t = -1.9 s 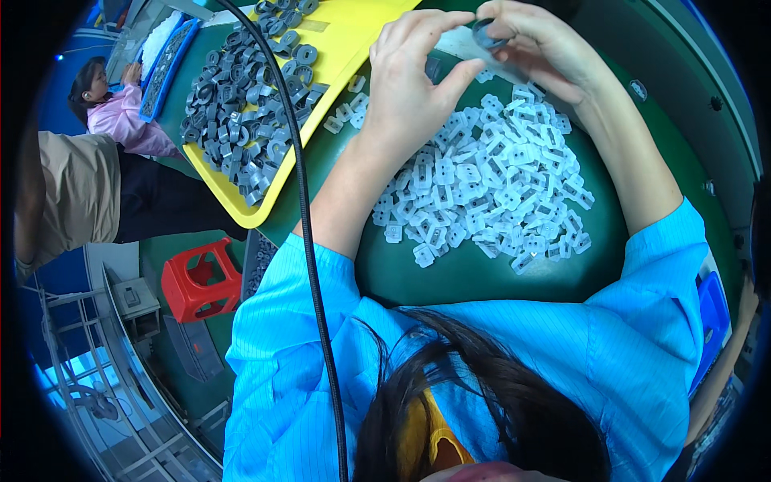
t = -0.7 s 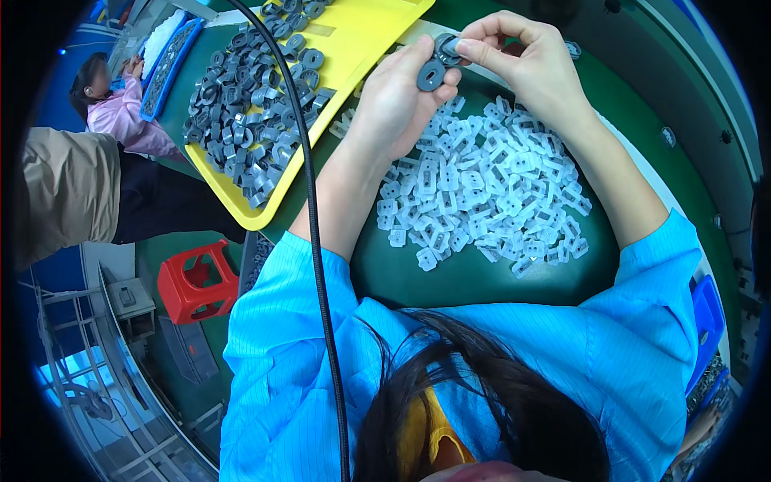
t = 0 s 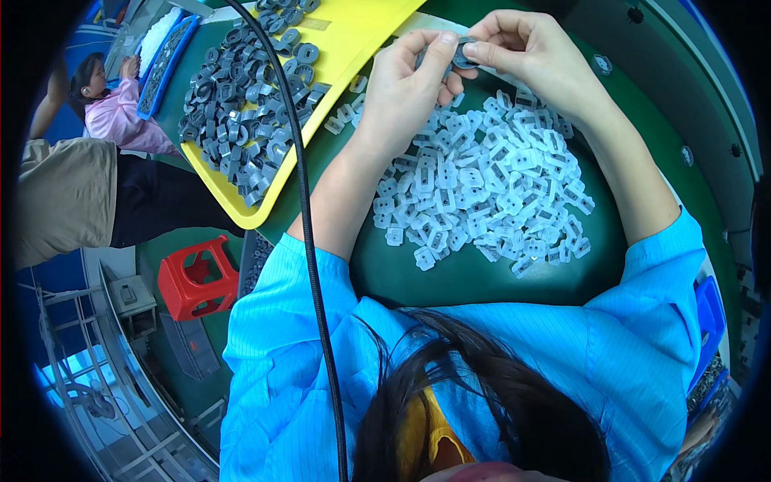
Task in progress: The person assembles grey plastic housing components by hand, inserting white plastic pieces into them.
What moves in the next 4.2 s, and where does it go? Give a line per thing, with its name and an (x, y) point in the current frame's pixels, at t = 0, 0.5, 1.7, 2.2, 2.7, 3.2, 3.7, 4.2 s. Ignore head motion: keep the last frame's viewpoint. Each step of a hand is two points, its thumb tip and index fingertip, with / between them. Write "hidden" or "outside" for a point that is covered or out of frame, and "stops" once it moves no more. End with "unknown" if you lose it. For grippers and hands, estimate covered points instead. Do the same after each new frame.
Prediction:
grey round housing: (464, 54) (461, 67) (525, 21) (686, 171) stops
grey round housing: (424, 59) (420, 60) (418, 42) (418, 34) (454, 48) (464, 54) (463, 63) (477, 33)
white plastic insert: hidden hidden (450, 97) (458, 97) (452, 42) (464, 49) hidden hidden
left hand: (450, 37)/(459, 35) (459, 40)/(452, 43) (440, 44)/(443, 29) (395, 25)/(422, 17) (432, 39)/(454, 30) (442, 42)/(444, 25) (454, 46)/(440, 33) (450, 52)/(443, 27)
right hand: (469, 59)/(468, 47) (463, 66)/(465, 50) (528, 24)/(535, 11) (459, 90)/(468, 80) (463, 50)/(464, 42) (463, 54)/(468, 45) (465, 68)/(467, 56) (486, 30)/(482, 18)

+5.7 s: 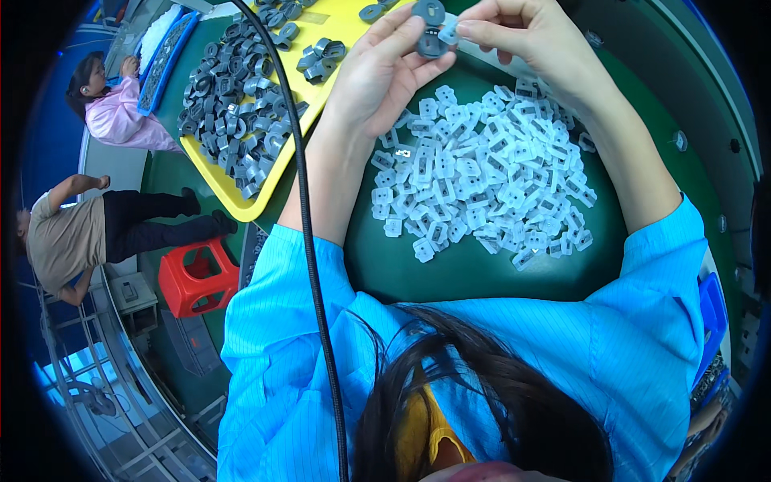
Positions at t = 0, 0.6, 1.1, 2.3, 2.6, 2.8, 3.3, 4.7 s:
grey round housing: (428, 13) (441, 30) (465, 44) (528, 16) (541, 30) stops
grey round housing: (432, 43) (430, 55) (447, 66) (411, 19) (418, 31) (425, 33) (444, 40) (493, 35)
white plastic insert: (449, 29) (449, 28) (467, 44) hidden hidden hidden hidden hidden
white plastic insert: hidden hidden hidden hidden (445, 98) (457, 100) (445, 39) hidden
left hand: (414, 14)/(433, 7) (460, 54)/(438, 19) (471, 66)/(454, 27) (418, 25)/(419, 11) (437, 46)/(421, 11) (441, 46)/(420, 23) (463, 56)/(433, 27) (474, 66)/(458, 15)
right hand: (462, 32)/(461, 34) (456, 33)/(460, 32) (465, 40)/(465, 43) (522, 18)/(527, 5) (455, 86)/(460, 81) (467, 99)/(477, 93) (463, 36)/(471, 30) (498, 39)/(493, 27)

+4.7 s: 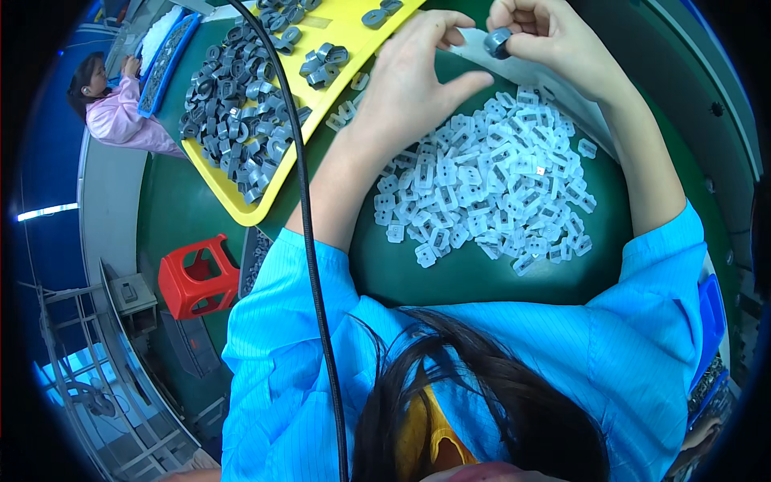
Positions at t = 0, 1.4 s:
grey round housing: (498, 43) (603, 61)
grey round housing: (373, 18) (437, 68)
grey round housing: (390, 6) (455, 48)
left hand: (478, 74)/(464, 22) (464, 68)/(445, 34)
right hand: (502, 48)/(498, 36) (473, 47)/(472, 54)

